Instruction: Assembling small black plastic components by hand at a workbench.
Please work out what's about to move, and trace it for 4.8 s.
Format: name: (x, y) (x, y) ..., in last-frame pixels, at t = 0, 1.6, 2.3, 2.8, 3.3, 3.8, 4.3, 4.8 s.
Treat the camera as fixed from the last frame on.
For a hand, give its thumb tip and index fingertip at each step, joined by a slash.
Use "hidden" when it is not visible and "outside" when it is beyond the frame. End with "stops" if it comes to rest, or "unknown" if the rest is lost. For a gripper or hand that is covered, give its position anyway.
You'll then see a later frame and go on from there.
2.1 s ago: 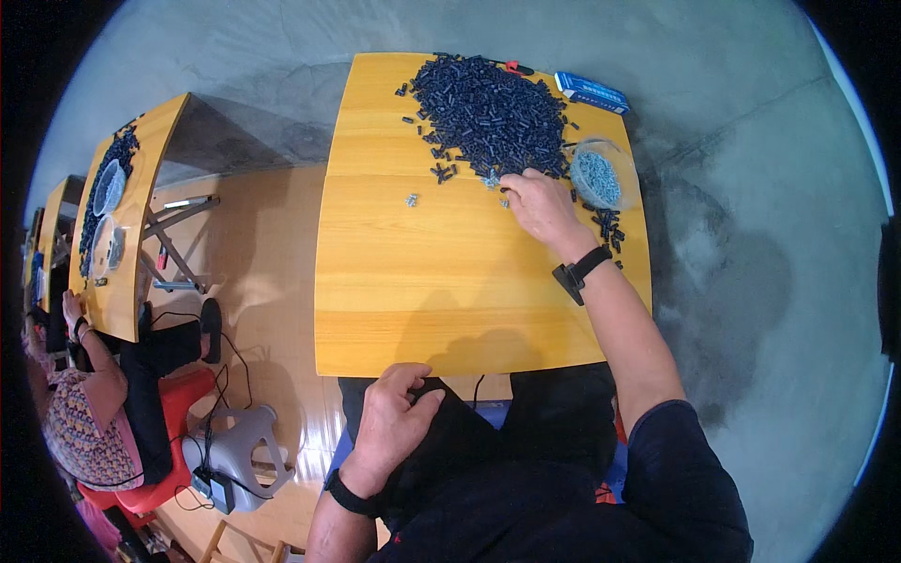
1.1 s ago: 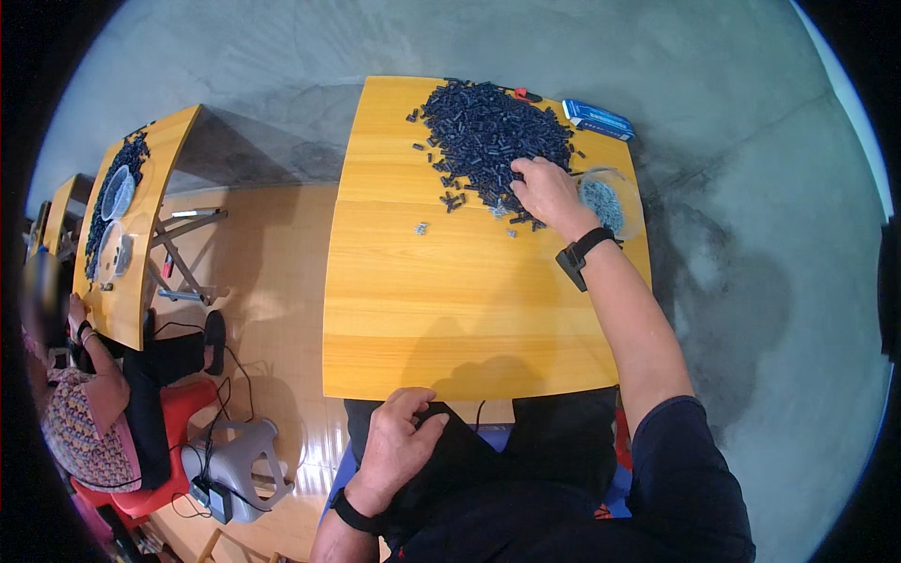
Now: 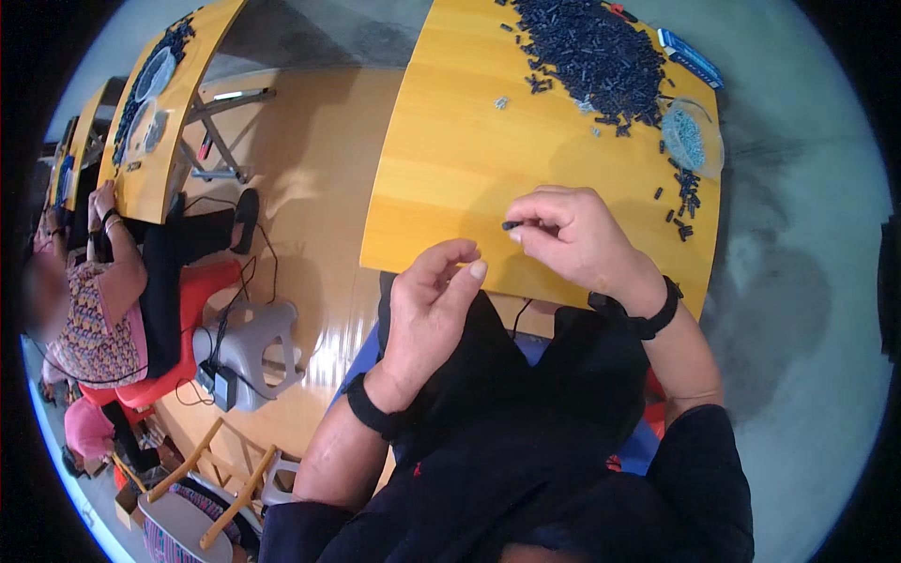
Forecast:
black plastic tube piece: (512, 225) (497, 302) (484, 284) (484, 273) (490, 270) (498, 275) (498, 284) (510, 293)
small light blue insert: hidden hidden hidden (591, 141) (516, 265) (505, 274) hidden hidden
left hand: (476, 267)/(469, 251) (487, 308)/(493, 305) (472, 281)/(486, 279) (464, 272)/(480, 268) (475, 272)/(493, 260) (484, 274)/(499, 275) (485, 278)/(501, 284) (495, 287)/(513, 293)
right hand: (520, 230)/(517, 222) (595, 132)/(596, 128) (596, 120)/(597, 119) (595, 139)/(588, 140) (527, 269)/(522, 262) (514, 276)/(513, 270) (509, 288)/(502, 278) (517, 300)/(511, 288)

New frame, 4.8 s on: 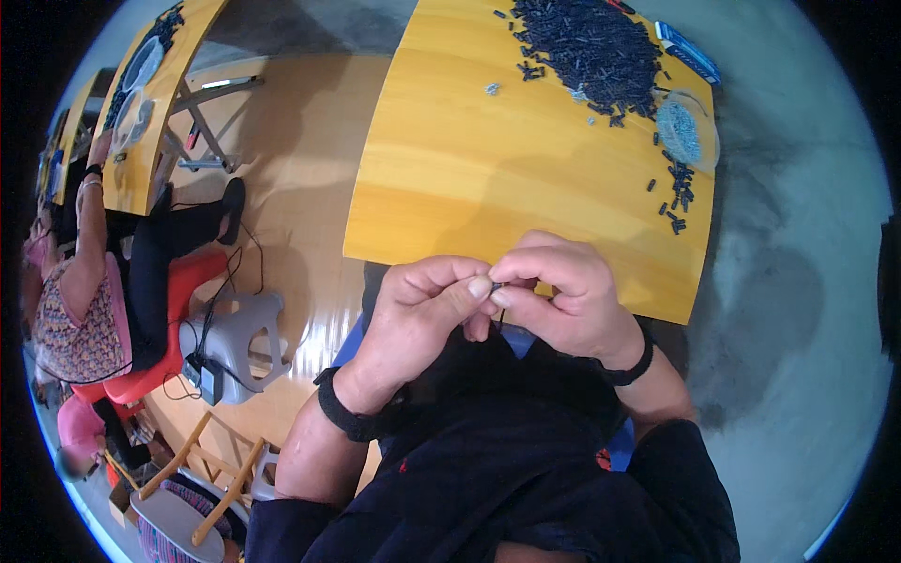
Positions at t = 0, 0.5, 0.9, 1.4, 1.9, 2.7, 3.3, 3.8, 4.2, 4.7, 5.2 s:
black plastic tube piece: (494, 286) (479, 315) (482, 306) (477, 301) (476, 297) (475, 290) (474, 273) (476, 270) (483, 275) stops
small light blue insert: hidden hidden (489, 305) (484, 299) (482, 297) (480, 289) (479, 270) (483, 267) (489, 273) stops
black plastic cap piece: hidden hidden hidden hidden hidden (622, 115) (553, 195) (522, 262) (499, 272) stops
left hand: (479, 280)/(498, 286) (480, 322)/(489, 313) (477, 314)/(487, 303) (476, 311)/(485, 297) (476, 306)/(482, 296) (473, 298)/(479, 287) (472, 284)/(477, 268) (476, 282)/(479, 264) (482, 287)/(485, 273) stops
right hand: (502, 294)/(495, 281) (498, 319)/(495, 312) (591, 141)/(588, 139) (621, 133)/(619, 134) (616, 128)/(619, 120) (619, 120)/(620, 121) (559, 201)/(547, 191) (532, 264)/(523, 255) (511, 273)/(502, 263) (508, 273)/(496, 263) (505, 277)/(502, 267)

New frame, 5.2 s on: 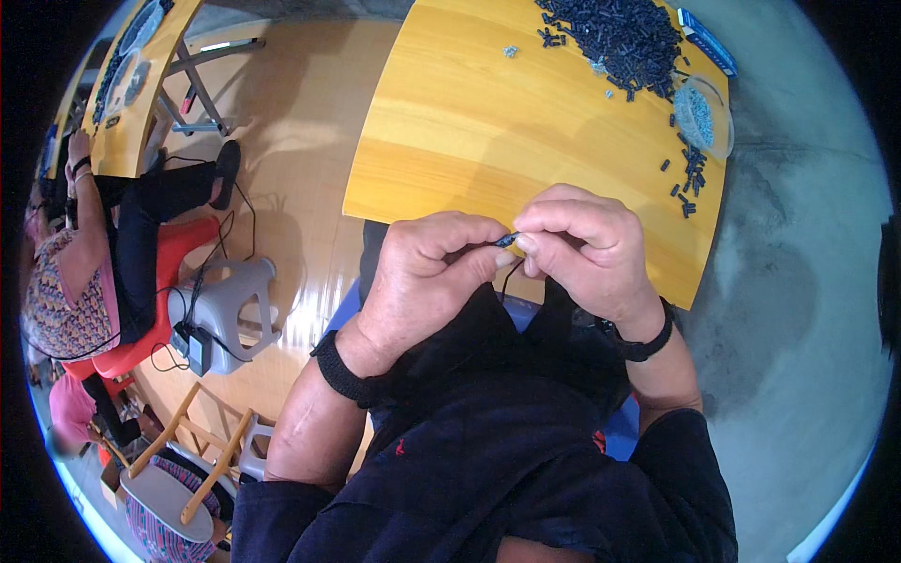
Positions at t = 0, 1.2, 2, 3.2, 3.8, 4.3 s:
right hand: (524, 240)/(523, 229) (535, 234)/(529, 240) (536, 225)/(519, 230) (536, 225)/(519, 224) (528, 221)/(497, 258) (526, 225)/(483, 270)

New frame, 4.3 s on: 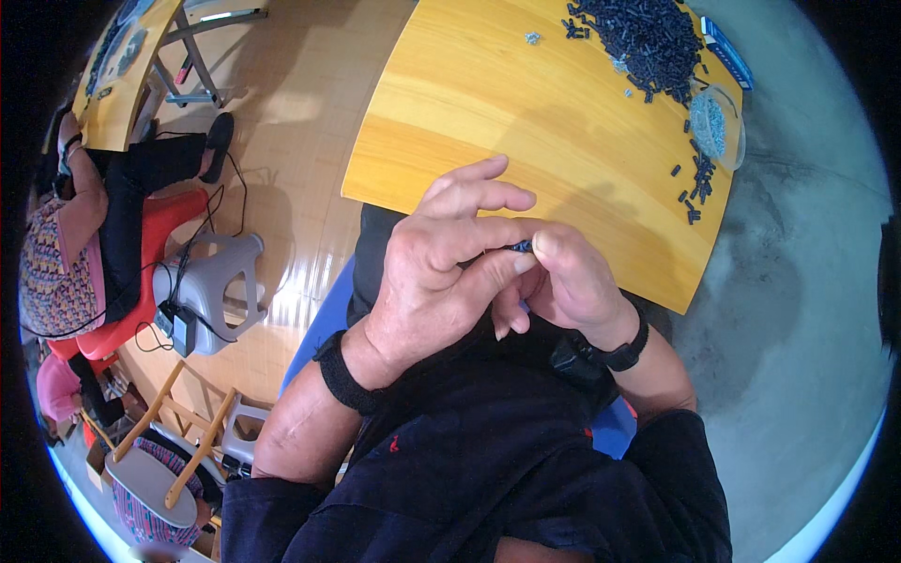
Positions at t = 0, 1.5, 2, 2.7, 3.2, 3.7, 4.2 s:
left hand: (519, 262)/(530, 240) (513, 268)/(524, 258) (502, 254)/(513, 242) (516, 257)/(516, 243) (515, 261)/(515, 240) (511, 256)/(517, 232) (512, 254)/(508, 233)
right hand: (541, 223)/(490, 267) (514, 243)/(509, 302) (505, 228)/(500, 286) (532, 212)/(496, 280) (540, 210)/(487, 267) (543, 213)/(480, 268) (540, 209)/(478, 265)

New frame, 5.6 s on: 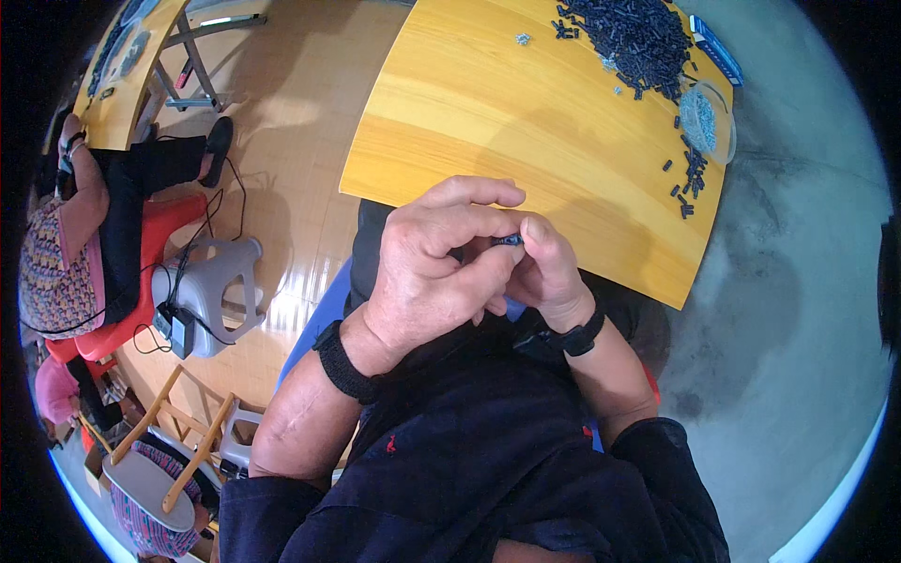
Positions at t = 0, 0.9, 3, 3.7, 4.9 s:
black plastic tube piece: (501, 241) (494, 231) (527, 201) hidden hidden
black plastic cap piece: (517, 239) (509, 226) (540, 201) hidden hidden
left hand: (504, 248)/(515, 230) (500, 237)/(505, 222) (493, 233)/(489, 195) (480, 242)/(471, 211) (480, 243)/(473, 217)
right hand: (531, 219)/(484, 268) (525, 200)/(469, 247) (547, 198)/(540, 214) (644, 122)/(648, 127) (605, 40)/(612, 39)

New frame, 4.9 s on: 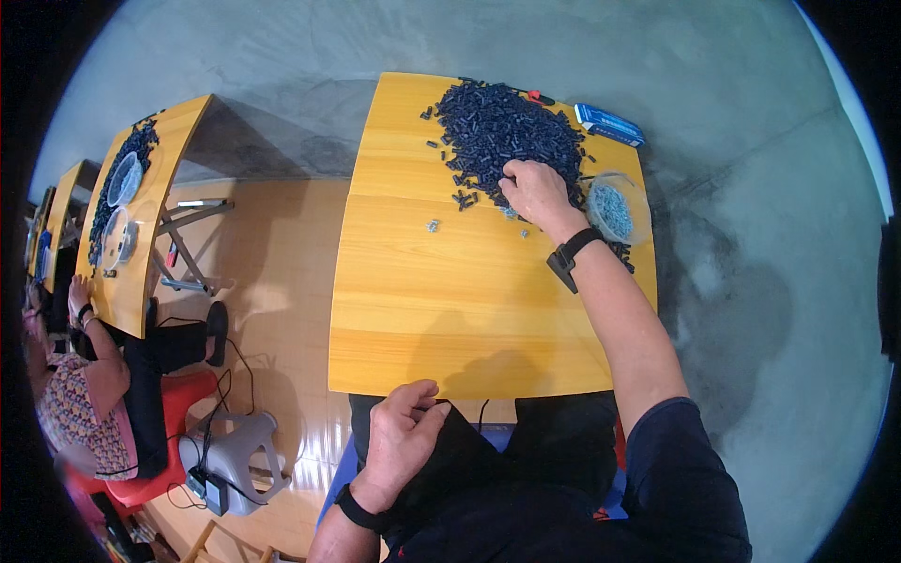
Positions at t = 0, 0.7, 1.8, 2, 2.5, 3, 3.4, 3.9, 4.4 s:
black plastic tube piece: hidden (451, 331) (437, 407) (442, 413) (450, 417) (444, 408) (446, 406) (438, 400) (435, 397)
left hand: (443, 407)/(433, 388) (425, 385)/(415, 364) (444, 415)/(445, 395) (449, 422)/(451, 409) (450, 429)/(452, 420) (444, 417)/(440, 408) (446, 415)/(443, 406) (439, 408)/(435, 399) (438, 407)/(433, 398)
right hand: (504, 183)/(511, 177) (458, 336)/(454, 326) (454, 411)/(448, 405) (458, 415)/(466, 412) (496, 308)/(505, 308) (524, 237)/(526, 231) (531, 240)/(532, 240) (537, 241)/(534, 236) (524, 234)/(522, 230)

